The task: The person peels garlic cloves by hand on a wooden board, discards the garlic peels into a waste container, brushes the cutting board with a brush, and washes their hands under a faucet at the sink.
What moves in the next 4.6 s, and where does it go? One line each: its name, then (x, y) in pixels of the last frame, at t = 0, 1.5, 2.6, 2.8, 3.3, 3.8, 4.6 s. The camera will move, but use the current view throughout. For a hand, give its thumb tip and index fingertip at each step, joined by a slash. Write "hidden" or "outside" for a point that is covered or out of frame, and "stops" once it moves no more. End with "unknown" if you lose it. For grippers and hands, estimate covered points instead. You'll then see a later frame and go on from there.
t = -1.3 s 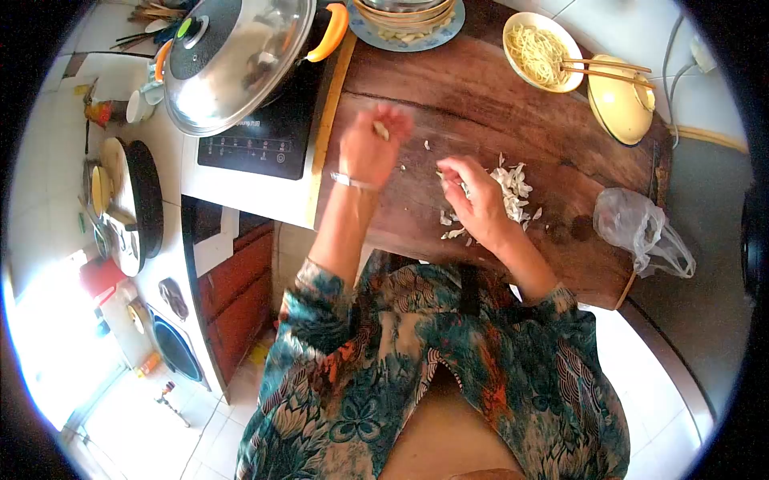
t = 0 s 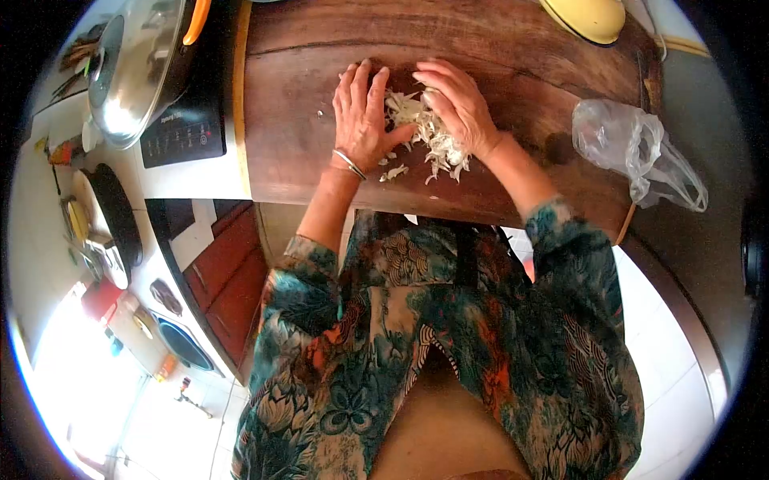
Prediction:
pile of garlic peels: (425, 130) (368, 244) (359, 277) (349, 270) (351, 268) (351, 263) hidden
left hand: (414, 124)/(383, 66) (350, 235)/(336, 228) (346, 282)/(339, 277) (337, 278)/(332, 272) (338, 272)/(335, 264) (341, 276)/(345, 266) (331, 301)/(329, 276)
right hand: (426, 95)/(421, 72) (354, 223)/(341, 215) (346, 275)/(339, 276) (335, 267)/(331, 268) (332, 267)/(332, 268) (337, 263)/(336, 260) (334, 289)/(329, 283)

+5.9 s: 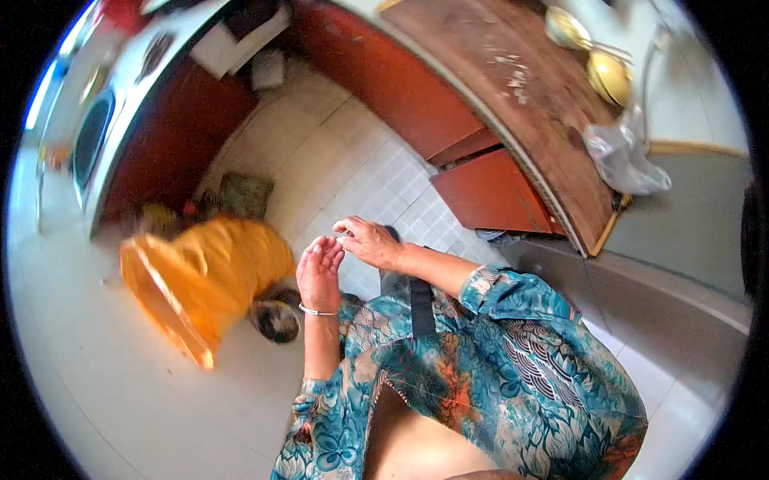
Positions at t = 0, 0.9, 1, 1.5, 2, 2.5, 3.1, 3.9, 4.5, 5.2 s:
straw hand brush: hidden (617, 170) (617, 170) (598, 166) (564, 226) (447, 147) (390, 76) (307, 71) (374, 78) (300, 93)
left hand: (313, 249)/(323, 239) (375, 191)/(381, 193) (358, 195)/(365, 195) (348, 204)/(356, 203) (344, 168)/(351, 167) (302, 118)/(294, 109) (296, 119)/(290, 110) (278, 117)/(268, 109) (278, 115)/(270, 109) (274, 117)/(261, 111)
right hand: (344, 240)/(340, 229) (593, 210)/(604, 205) (600, 204)/(610, 202) (592, 189)/(604, 182) (526, 246)/(565, 235) (440, 155)/(460, 144) (389, 85)/(402, 82) (320, 75)/(308, 65) (383, 88)/(379, 74) (314, 93)/(298, 85)

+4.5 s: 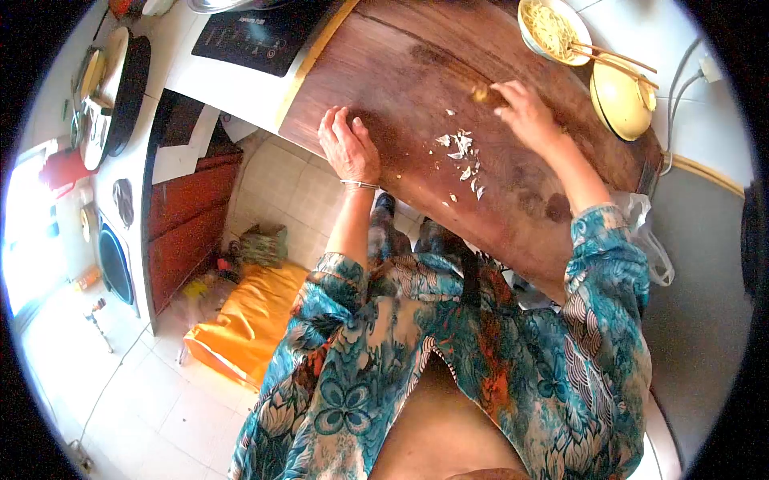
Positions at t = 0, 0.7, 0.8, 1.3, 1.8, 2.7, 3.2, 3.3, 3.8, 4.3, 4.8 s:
straw hand brush: (493, 96) (390, 94) (425, 120) (498, 169) (507, 236) (470, 165) (491, 175) (493, 185) (489, 115) (458, 108) (406, 132)
left hand: (357, 120)/(346, 109) (350, 122)/(332, 111) (351, 121)/(332, 111) (359, 120)/(347, 111) (364, 123)/(353, 114) (358, 123)/(350, 116) (389, 143)/(376, 127) (416, 143)/(406, 126) (337, 173)/(323, 168) (389, 175)/(380, 161) (308, 175)/(304, 174)
right hand: (500, 110)/(496, 88) (407, 94)/(386, 80) (445, 117)/(422, 107) (506, 184)/(508, 160) (497, 241)/(515, 232) (471, 179)/(478, 154) (488, 188)/(488, 164) (490, 197)/(492, 174) (488, 127)/(494, 103) (465, 120)/(460, 94) (426, 137)/(409, 116)

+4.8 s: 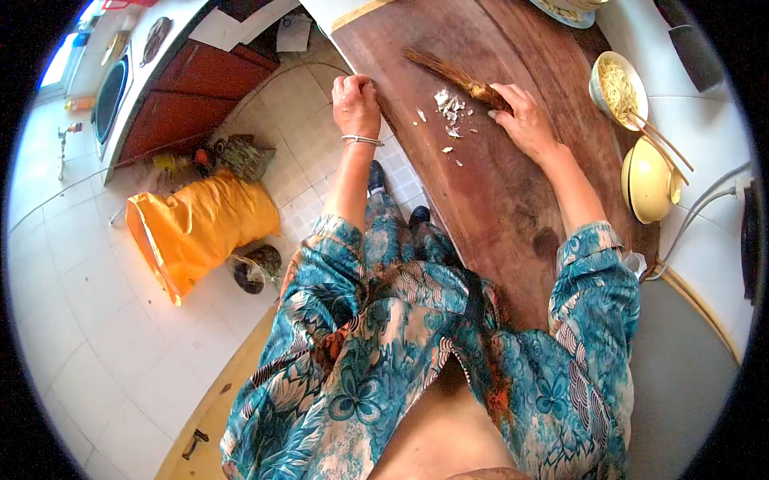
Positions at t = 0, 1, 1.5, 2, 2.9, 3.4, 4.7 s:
small garlic peel scraps: (451, 112) (451, 112) (426, 134) (403, 157) (392, 158) (399, 167) (330, 202)
straw hand brush: (483, 94) (506, 134) (433, 162) (470, 200) (440, 190) (468, 189) (370, 235)
left hand: (367, 83)/(364, 80) (355, 128)/(365, 118) (362, 134)/(371, 120) (364, 141)/(376, 129) (363, 138)/(375, 127) (373, 147)/(384, 138) (304, 200)/(321, 191)
right hand: (495, 112)/(491, 86) (507, 151)/(515, 126) (453, 165)/(439, 145) (463, 208)/(477, 189) (438, 199)/(448, 177) (464, 196)/(475, 179) (374, 240)/(380, 225)

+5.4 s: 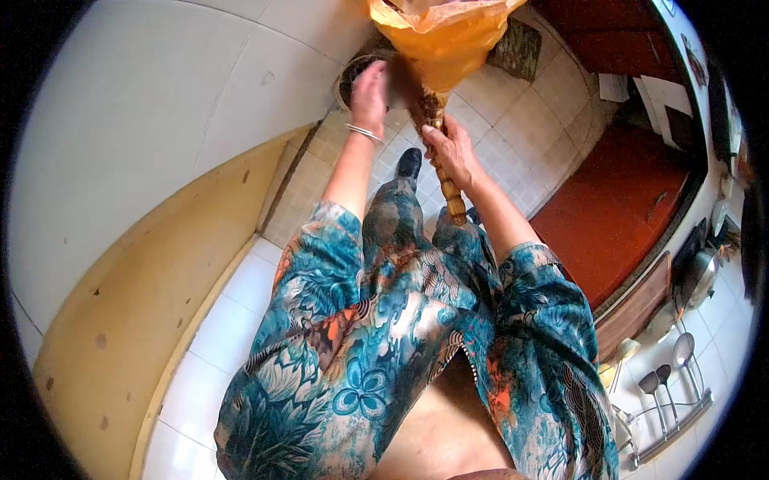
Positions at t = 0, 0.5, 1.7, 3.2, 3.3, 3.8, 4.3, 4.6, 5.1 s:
straw hand brush: (434, 130) (415, 136) (572, 306) (530, 438) (530, 438) (530, 438) hidden hidden hidden
left hand: (380, 73)/(387, 64) (388, 78)/(399, 80) (499, 161)/(503, 150) (456, 205)/(453, 203) (462, 206)/(459, 204) (398, 143)/(399, 143) (392, 124)/(385, 123) (542, 72)/(536, 73) (707, 113)/(710, 113)
right hand: (426, 129)/(430, 130) (410, 151)/(415, 132) (554, 299)/(580, 292) (507, 409)/(506, 402) (512, 394)/(511, 387) (589, 300)/(581, 296) (619, 242)/(621, 236) (653, 222)/(653, 218) (704, 114)/(702, 102)

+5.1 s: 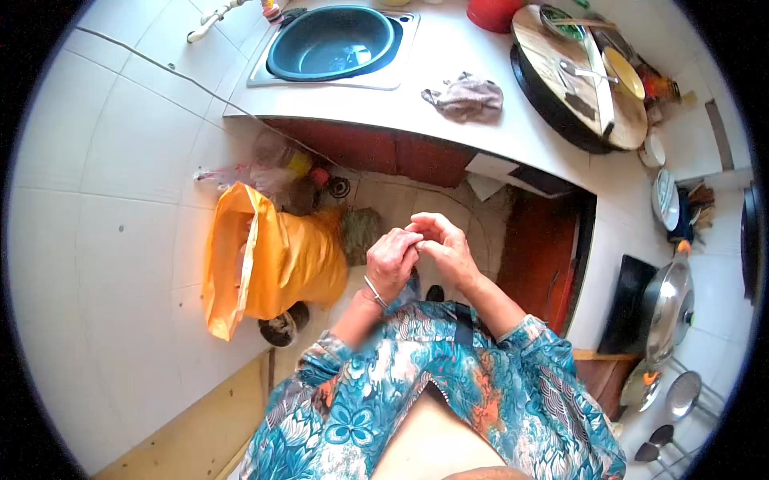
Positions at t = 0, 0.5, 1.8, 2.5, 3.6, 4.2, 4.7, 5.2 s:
left hand: (417, 245)/(420, 235) (406, 150)/(407, 139) (320, 27)/(327, 22) (282, 26)/(288, 25) (274, 37)/(287, 29) (280, 41)/(296, 36) (276, 34)/(298, 29) (290, 35)/(298, 34)
right hand: (421, 244)/(415, 219) (409, 141)/(397, 122) (355, 4)/(349, 7) outside (279, 41)/(284, 36) (285, 46)/(288, 45) (284, 30)/(277, 38) (290, 38)/(294, 37)

